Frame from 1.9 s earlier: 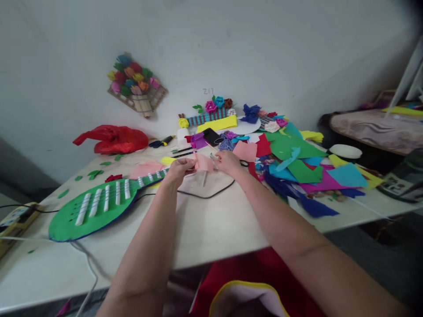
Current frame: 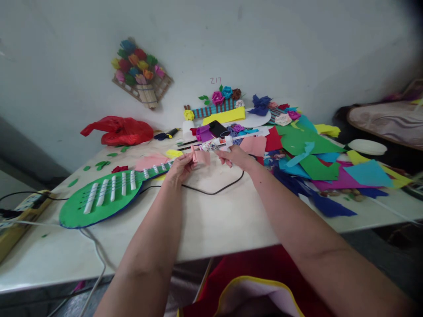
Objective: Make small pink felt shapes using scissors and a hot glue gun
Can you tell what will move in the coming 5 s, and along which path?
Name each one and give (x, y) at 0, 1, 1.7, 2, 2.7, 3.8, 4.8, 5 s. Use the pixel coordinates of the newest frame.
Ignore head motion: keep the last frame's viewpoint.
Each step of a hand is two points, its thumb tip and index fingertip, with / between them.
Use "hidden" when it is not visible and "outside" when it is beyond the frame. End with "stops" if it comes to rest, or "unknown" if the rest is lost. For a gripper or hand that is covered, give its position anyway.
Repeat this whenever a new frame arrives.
small pink felt piece: (202, 157) (200, 157) (202, 158) (202, 157) (199, 156) (193, 152) (193, 152) (197, 149)
right hand: (214, 152)/(220, 158) (213, 153)/(221, 159) (215, 150)/(221, 156) (215, 149)/(223, 156) (214, 153)/(222, 159) (213, 157)/(223, 162) (222, 155)/(223, 149) (227, 159)/(224, 151)

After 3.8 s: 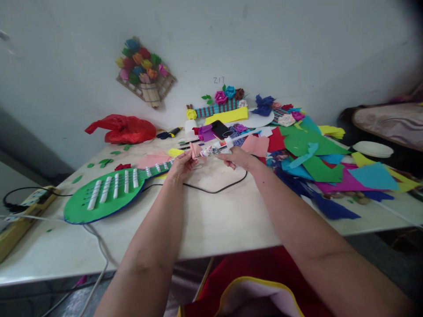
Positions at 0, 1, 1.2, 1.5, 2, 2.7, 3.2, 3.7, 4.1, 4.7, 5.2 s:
small pink felt piece: (196, 151) (195, 151) (199, 148) (212, 151) (218, 159) (219, 163) (221, 166) (222, 166) (223, 165) stops
white hot glue gun: (218, 148) (227, 148) (225, 152) (234, 155) stops
left hand: (193, 152)/(192, 153) (191, 151)/(190, 151) (195, 148)/(194, 150) (206, 149)/(206, 150) (211, 154)/(209, 156) (213, 157)/(211, 158) (217, 158)/(214, 159) (219, 158)/(215, 160) (221, 159)/(215, 161) (222, 160)/(217, 161) (222, 162)/(219, 162)
right hand: (215, 156)/(225, 162) (224, 155)/(226, 149) (229, 159)/(226, 150) (226, 158)/(225, 152) (221, 144)/(220, 156) (216, 156)/(218, 160) (217, 158)/(221, 161) unknown

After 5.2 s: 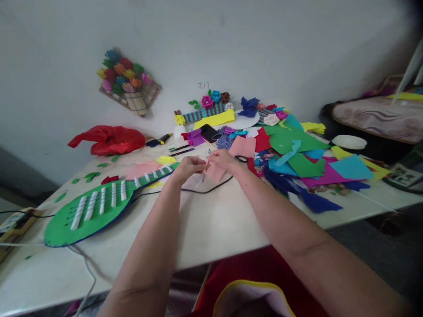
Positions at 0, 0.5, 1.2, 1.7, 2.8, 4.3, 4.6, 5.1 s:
small pink felt piece: (214, 172) (214, 172) (208, 161) (207, 159) (188, 155) (188, 154) stops
black-handled scissors: (240, 159) (240, 159) (240, 159) hidden (231, 157) (211, 161) stops
left hand: (210, 167)/(208, 167) (209, 167)/(206, 168) (202, 159)/(203, 160) (199, 158)/(197, 158) (185, 153)/(183, 152) (186, 154)/(184, 153) stops
right hand: (207, 157)/(212, 162) (207, 158)/(212, 163) (208, 157)/(213, 160) (222, 146)/(223, 151) (232, 159)/(234, 155) (206, 168)/(213, 167) stops

